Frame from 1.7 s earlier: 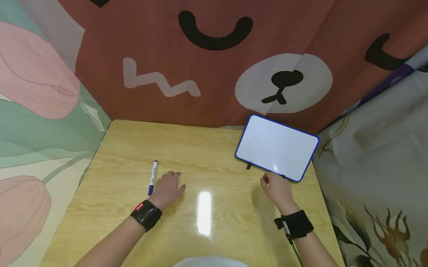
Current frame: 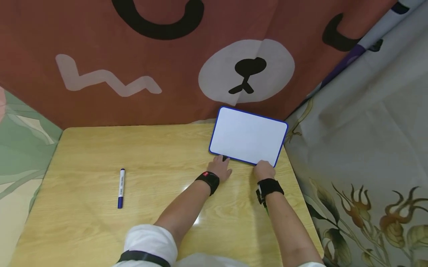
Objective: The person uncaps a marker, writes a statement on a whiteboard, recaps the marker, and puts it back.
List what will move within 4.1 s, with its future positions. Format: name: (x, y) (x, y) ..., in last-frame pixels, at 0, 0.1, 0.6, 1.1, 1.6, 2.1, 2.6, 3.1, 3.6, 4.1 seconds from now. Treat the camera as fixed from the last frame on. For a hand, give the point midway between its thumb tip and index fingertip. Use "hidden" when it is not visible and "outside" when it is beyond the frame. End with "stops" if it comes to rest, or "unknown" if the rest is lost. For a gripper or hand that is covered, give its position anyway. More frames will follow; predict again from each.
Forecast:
blue-framed whiteboard: (248, 136) (248, 136) (247, 137) (243, 139) (235, 143) (210, 152) (190, 163) (187, 165) stops
left hand: (231, 164) (231, 165) (227, 167) (222, 161) (214, 165) (195, 181) (177, 194) (174, 197) stops
right hand: (261, 171) (261, 171) (259, 172) (254, 174) (248, 177) (230, 186) (215, 194) (212, 198) stops

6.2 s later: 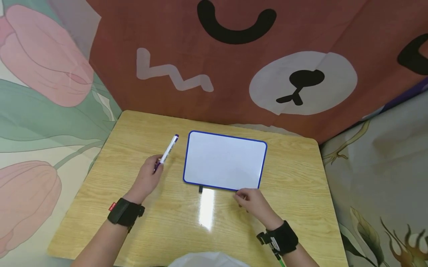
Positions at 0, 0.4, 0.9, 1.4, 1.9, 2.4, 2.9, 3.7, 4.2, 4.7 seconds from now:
white marker with blue end: (168, 151) (218, 176) (226, 191) (225, 193) (228, 202) (234, 217) (275, 195) (263, 192) (260, 190) (260, 190)
blue marker cap: (157, 165) (195, 182) (203, 190) (204, 185) (210, 200) hidden hidden (159, 160) (149, 165) (147, 165)
left hand: (165, 160) (206, 180) (216, 190) (214, 188) (216, 206) (217, 225) (190, 186) (163, 161) (151, 165) (149, 166)
right hand: (235, 198) (235, 184) (237, 191) (231, 198) (232, 207) (241, 221) (286, 199) (269, 197) (266, 195) (265, 195)

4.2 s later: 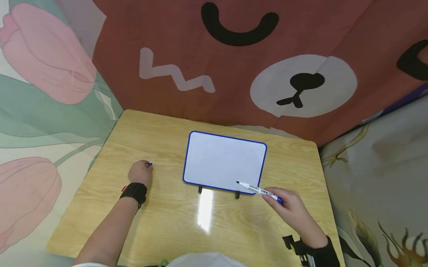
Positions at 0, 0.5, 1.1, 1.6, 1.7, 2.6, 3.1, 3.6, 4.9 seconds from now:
white marker with blue end: (259, 191) (259, 191) (259, 190) (256, 184) (255, 183) (222, 170) (212, 162) (205, 159) (204, 154)
left hand: (151, 164) (149, 165) (152, 161) (180, 150) (184, 151) (187, 154) stops
right hand: (266, 196) (264, 195) (265, 196) (261, 189) (259, 187) (220, 177) (211, 164) (203, 158) (202, 153)

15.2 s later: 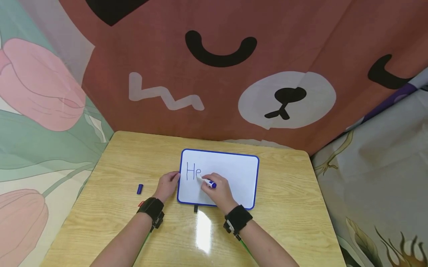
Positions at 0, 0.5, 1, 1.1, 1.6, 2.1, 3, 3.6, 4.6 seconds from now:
white marker with blue end: (207, 181) (209, 181) (213, 181) (215, 178) (216, 176) (216, 174) (215, 179) (215, 183) (219, 181)
right hand: (204, 181) (206, 183) (210, 180) (212, 178) (213, 176) (213, 174) (212, 179) (211, 183) (214, 180)

